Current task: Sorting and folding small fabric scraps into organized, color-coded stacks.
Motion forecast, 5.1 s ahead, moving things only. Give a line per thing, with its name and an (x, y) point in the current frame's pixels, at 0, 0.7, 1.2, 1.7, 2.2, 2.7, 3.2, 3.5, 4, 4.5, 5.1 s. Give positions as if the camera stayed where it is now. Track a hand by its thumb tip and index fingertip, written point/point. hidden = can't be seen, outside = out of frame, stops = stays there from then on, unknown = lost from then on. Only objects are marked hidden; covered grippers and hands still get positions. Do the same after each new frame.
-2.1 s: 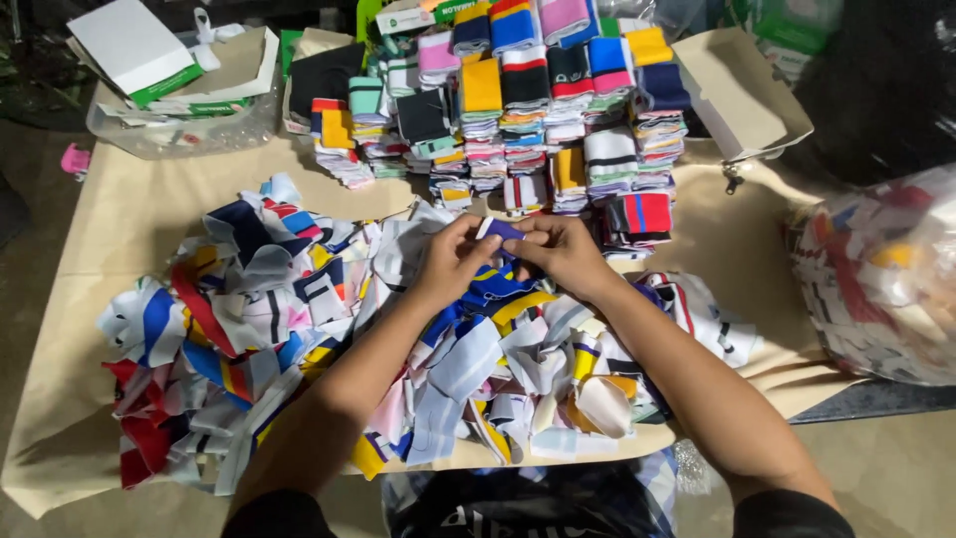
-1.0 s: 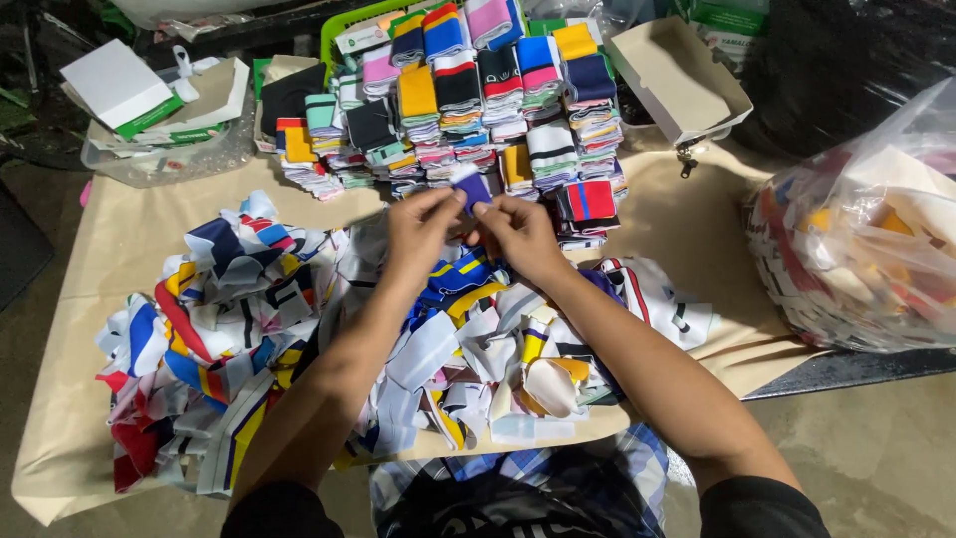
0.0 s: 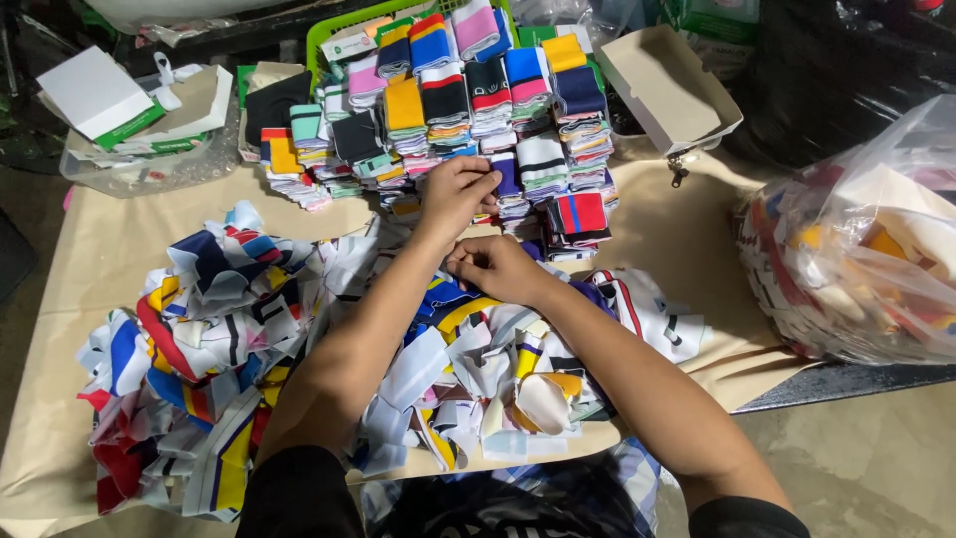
blue fabric strip with yellow stripes: (441, 299) (441, 299) (441, 299) (441, 299) (441, 299) (441, 299) (441, 299) (441, 299) (441, 299) (430, 299) (412, 296)
left hand: (499, 173)/(490, 166) (500, 173)/(494, 177) (500, 182)/(481, 170) (509, 202)/(497, 170) (508, 198)/(502, 172) (430, 232)/(434, 226) (426, 271)/(432, 268) (424, 271)/(426, 269) (423, 272)/(423, 270) (556, 366)/(575, 326) (514, 307)/(515, 303)
right hand: (450, 267)/(445, 273) (452, 265)/(449, 273) (452, 265)/(452, 273) (459, 269)/(458, 271) (460, 270)/(458, 270) (455, 269)/(452, 272) (467, 259)/(460, 259) (475, 281)/(470, 262) (559, 335)/(557, 301) (575, 402)/(575, 352) (605, 377)/(604, 360)

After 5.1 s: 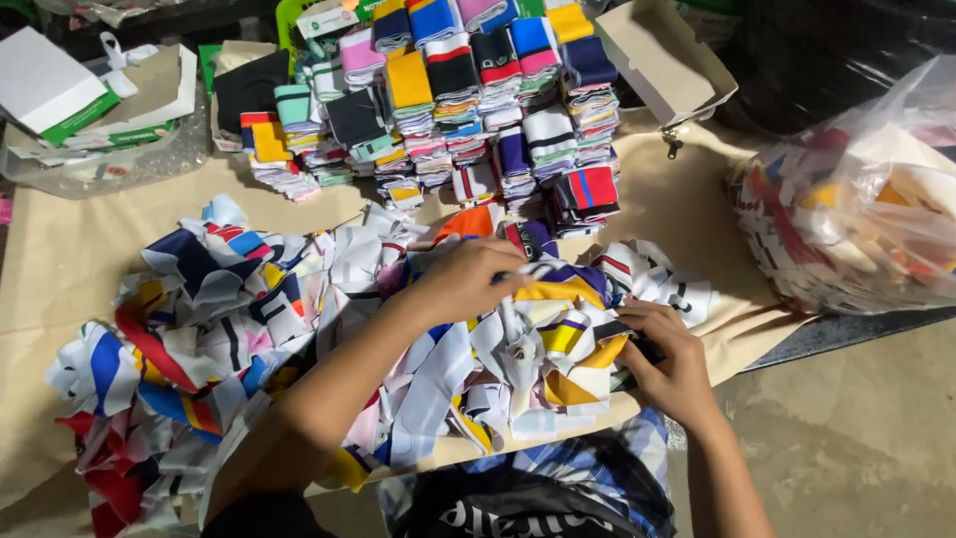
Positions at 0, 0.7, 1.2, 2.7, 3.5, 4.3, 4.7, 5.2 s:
white fabric strip with gray stripe: hidden (473, 293) (466, 291) (481, 284) (548, 350) (563, 247) (536, 256) (475, 273)
blue fabric strip with yellow stripes: (431, 272) (415, 258) stops
left hand: (530, 280)/(528, 276) (443, 300)/(455, 304) (435, 314)/(444, 282) (425, 296)/(432, 281) (538, 377)/(569, 282) (458, 287)/(465, 280) (454, 286)/(459, 267) (442, 276)/(448, 275)
right hand: (621, 341)/(619, 325) (498, 358)/(488, 305) (515, 312)/(508, 284) (539, 275)/(534, 281) (564, 375)/(554, 374) (678, 222)/(676, 216) (649, 225)/(652, 215) (500, 286)/(489, 235)

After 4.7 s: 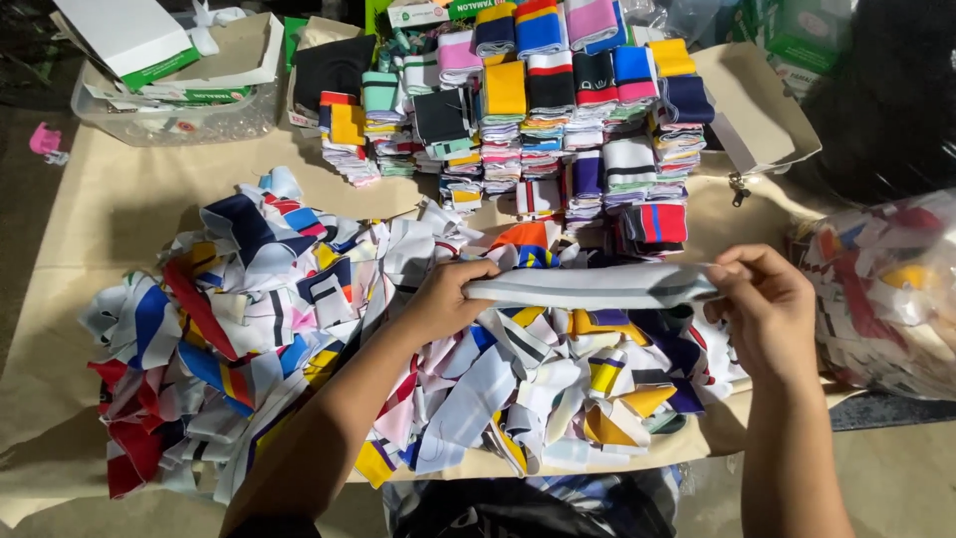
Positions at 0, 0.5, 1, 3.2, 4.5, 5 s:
white fabric strip with gray stripe: (590, 285) (530, 293) (550, 270) (519, 302) hidden hidden
blue fabric strip with yellow stripes: (520, 259) (520, 259) (520, 259) (520, 259) (500, 322) (424, 327)
navy, yellow and white fabric scrap: hidden hidden hidden hidden (527, 315) (503, 284)
right hand: (713, 275)/(719, 267) (558, 311)/(556, 258) (592, 256)/(580, 244) (544, 304)/(546, 291) (535, 291)/(528, 243) (526, 321)/(515, 278)

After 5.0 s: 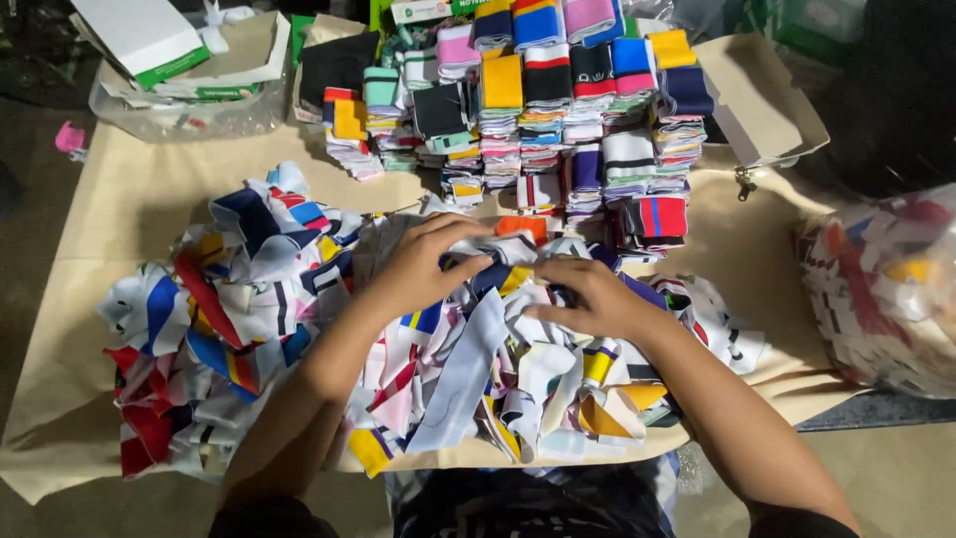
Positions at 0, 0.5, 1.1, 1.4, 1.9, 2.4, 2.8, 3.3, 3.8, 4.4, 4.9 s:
orange fabric strip with pale backing: (521, 229) (521, 229) (521, 229) (527, 231) (557, 262) (606, 240) (643, 248) (596, 264) (557, 258) (595, 212) (537, 272)
navy, yellow and white fabric scrap: (503, 275) (512, 272) (537, 280) (534, 293) (509, 316) stops
left hand: (489, 263)/(495, 239) (509, 262)/(507, 260) (503, 252)/(499, 266) (513, 230)/(493, 230) (549, 263)/(548, 272) (524, 263)/(519, 266) (513, 265)/(515, 264) (508, 258)/(507, 255) (526, 270)/(529, 265) (484, 230)/(478, 253) (512, 260)/(498, 273)
right hand: (527, 312)/(516, 269) (528, 292)/(526, 259) (572, 267)/(569, 281) (558, 291)/(546, 291) (548, 279)/(547, 232) (694, 220)/(678, 234) (794, 242)/(774, 249) (692, 289)/(675, 280) (587, 302)/(570, 251) (678, 197)/(667, 210) (540, 272)/(535, 271)

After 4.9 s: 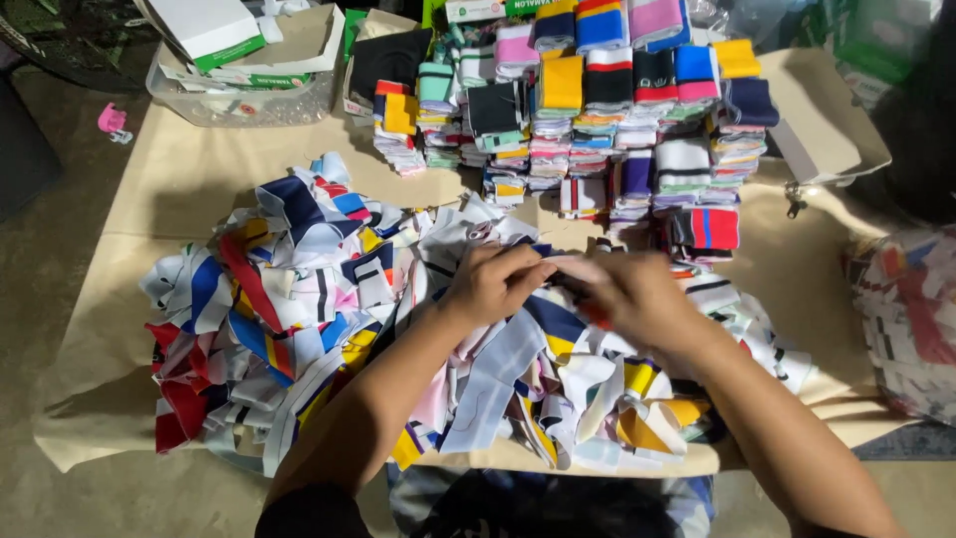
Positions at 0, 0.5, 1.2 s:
orange fabric strip with pale backing: (580, 272) (606, 249) (577, 243)
left hand: (555, 258)/(539, 271) (541, 253)/(522, 208) (578, 284)/(542, 290)
right hand: (582, 272)/(576, 271) (636, 224)/(632, 237) (571, 238)/(582, 253)

